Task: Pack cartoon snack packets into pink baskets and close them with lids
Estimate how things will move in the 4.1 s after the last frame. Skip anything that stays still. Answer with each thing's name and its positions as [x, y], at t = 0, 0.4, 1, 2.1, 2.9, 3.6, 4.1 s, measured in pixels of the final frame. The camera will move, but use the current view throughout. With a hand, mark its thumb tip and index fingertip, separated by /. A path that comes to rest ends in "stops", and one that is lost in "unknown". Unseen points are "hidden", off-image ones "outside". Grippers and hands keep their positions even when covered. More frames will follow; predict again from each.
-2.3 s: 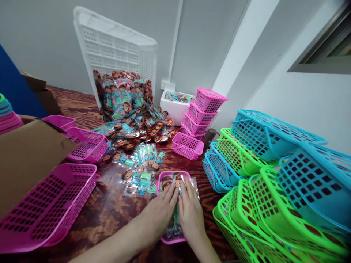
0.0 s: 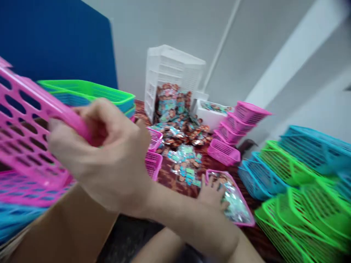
pink basket filled with packets: [230, 198] [233, 206] [226, 200] [230, 199] [227, 199] [233, 199] [230, 199]
pink perforated lid: [33, 131] [239, 179] [237, 198] [234, 201] [234, 197] [235, 198] [232, 198]
batch of cartoon snack packets: [231, 198] [233, 207] [228, 203] [232, 200] [226, 199] [233, 199] [230, 199]
left hand: [234, 207]/[229, 191] [234, 192]/[238, 181] [237, 192]/[239, 191] [218, 181]/[217, 170] [215, 181]/[211, 169] [222, 196]/[223, 176] [218, 193]/[220, 176]
right hand: [73, 131]/[82, 144] [261, 193]/[266, 188] [256, 214]/[250, 206] [239, 203]/[238, 186] [228, 194]/[230, 178] [226, 189]/[225, 176] [223, 187]/[222, 176]

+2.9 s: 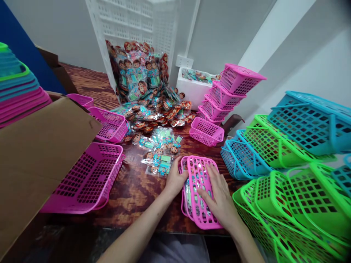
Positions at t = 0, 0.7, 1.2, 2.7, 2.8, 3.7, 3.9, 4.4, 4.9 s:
left hand: [188, 171]/[185, 157] [192, 191]/[195, 167] [188, 187]/[191, 169] [183, 180]/[185, 179] [183, 180]/[186, 180] [187, 179]/[182, 179] [183, 162]/[181, 163] [185, 161]/[185, 159] [183, 162]/[186, 156]
right hand: [200, 187]/[204, 167] [198, 181]/[199, 165] [196, 179]/[196, 165] [195, 176]/[193, 165] [195, 176]/[193, 164] [194, 176]/[192, 164] [194, 175]/[192, 163] [193, 173]/[200, 158] [208, 168]/[204, 157]

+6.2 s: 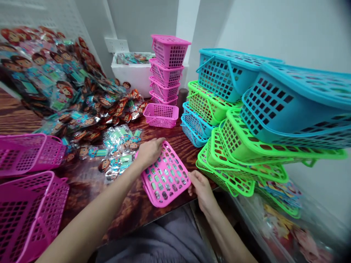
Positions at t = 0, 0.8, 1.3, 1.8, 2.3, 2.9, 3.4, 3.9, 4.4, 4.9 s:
pink basket filled with packets: [163, 176] [165, 177] [162, 176] [158, 179] [157, 178] [154, 180] stops
pink perforated lid: [165, 174] [167, 175] [164, 174] [160, 176] [158, 175] [156, 177] [155, 178] [157, 175] [156, 176] [154, 177]
batch of cartoon snack packets: [163, 176] [165, 177] [162, 176] [157, 180] [156, 179] [154, 181] [151, 183] [154, 180] [154, 181] [152, 182]
left hand: [163, 143]/[164, 139] [166, 140]/[163, 145] [155, 146]/[151, 144] [136, 158]/[139, 157] [134, 159]/[136, 158] [133, 170]/[134, 162] [134, 178]/[136, 166] [144, 177]/[138, 159] [142, 177]/[141, 163] [136, 184]/[130, 172]
right hand: [189, 171]/[192, 181] [180, 163]/[187, 171] [180, 165]/[177, 159] [150, 170]/[147, 156] [148, 170]/[144, 158] [154, 162]/[151, 150] [148, 170]/[148, 156] [152, 162]/[152, 154] [147, 169]/[142, 157] [147, 170]/[140, 157]

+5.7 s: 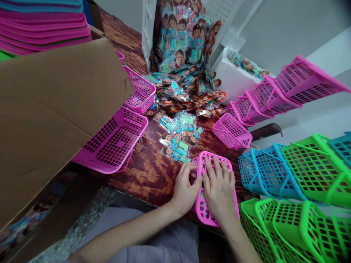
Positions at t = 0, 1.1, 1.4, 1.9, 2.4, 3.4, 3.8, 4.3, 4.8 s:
pink basket filled with packets: [215, 191] [218, 191] [221, 192] [220, 197] [218, 192] [213, 188] [214, 188] [217, 180] [217, 179]
pink perforated lid: [217, 189] [220, 189] [223, 189] [222, 195] [220, 190] [215, 187] [216, 187] [220, 176] [220, 176]
batch of cartoon snack packets: [211, 194] [215, 190] [221, 192] [220, 197] [218, 192] [213, 188] [214, 188] [218, 179] [218, 178]
left hand: [200, 176]/[202, 171] [204, 178]/[217, 165] [203, 180]/[219, 170] [211, 176]/[218, 171] [218, 168]/[219, 155] [229, 158]/[223, 159] [233, 161]/[223, 159] [212, 146]/[207, 150] [206, 148]/[202, 152]
right hand: [206, 174]/[206, 158] [216, 190]/[211, 177] [207, 218]/[203, 201] [229, 226]/[242, 211] [245, 211]/[235, 197] [234, 181]/[231, 185] [234, 173]/[235, 182] [247, 213]/[235, 216] [254, 201]/[241, 204]

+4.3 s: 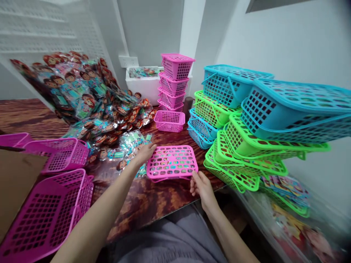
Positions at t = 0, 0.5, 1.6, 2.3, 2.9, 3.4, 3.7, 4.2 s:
pink basket filled with packets: [172, 166] [171, 165] [166, 171] [163, 171] [166, 172] [166, 173] [166, 174] [168, 173]
pink perforated lid: [172, 161] [171, 162] [166, 169] [164, 170] [165, 170] stops
empty pink basket: [169, 121] [169, 121] [169, 121] [169, 121] [170, 134] [166, 135] stops
batch of cartoon snack packets: [172, 164] [171, 164] [166, 171] [163, 171] [165, 172] [165, 173] [165, 174] [168, 173]
left hand: [156, 145]/[156, 151] [152, 151]/[153, 155] [157, 153]/[157, 158] [151, 166]/[150, 170] [145, 161]/[142, 168] [147, 150]/[145, 158] [147, 151]/[147, 160] [152, 147]/[153, 154]
right hand: [194, 172]/[195, 179] [195, 160]/[195, 168] [181, 169]/[186, 160] [174, 130]/[173, 123] [174, 135]/[172, 135] [170, 139]/[168, 140] stops

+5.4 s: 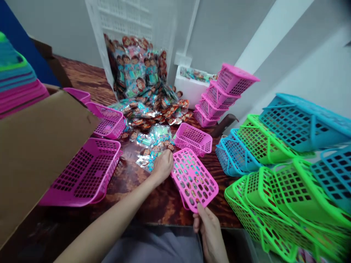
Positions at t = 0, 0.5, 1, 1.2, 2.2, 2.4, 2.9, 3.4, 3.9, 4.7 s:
pink basket filled with packets: [192, 181] [196, 158] [200, 138] [203, 133] [200, 128] stops
pink perforated lid: [194, 178] [199, 154] [203, 134] [205, 129] [202, 124] stops
empty pink basket: [193, 140] [192, 137] [171, 132] [163, 130] [204, 163] stops
batch of cartoon snack packets: [192, 181] [197, 157] [201, 137] [203, 132] [200, 126] stops
small bunch of cartoon snack packets: [154, 158] [154, 158] [154, 158] [154, 158] [153, 160] [154, 158] [152, 166] [156, 180] [161, 181] [163, 195]
left hand: [170, 152]/[173, 158] [173, 138]/[175, 136] unknown

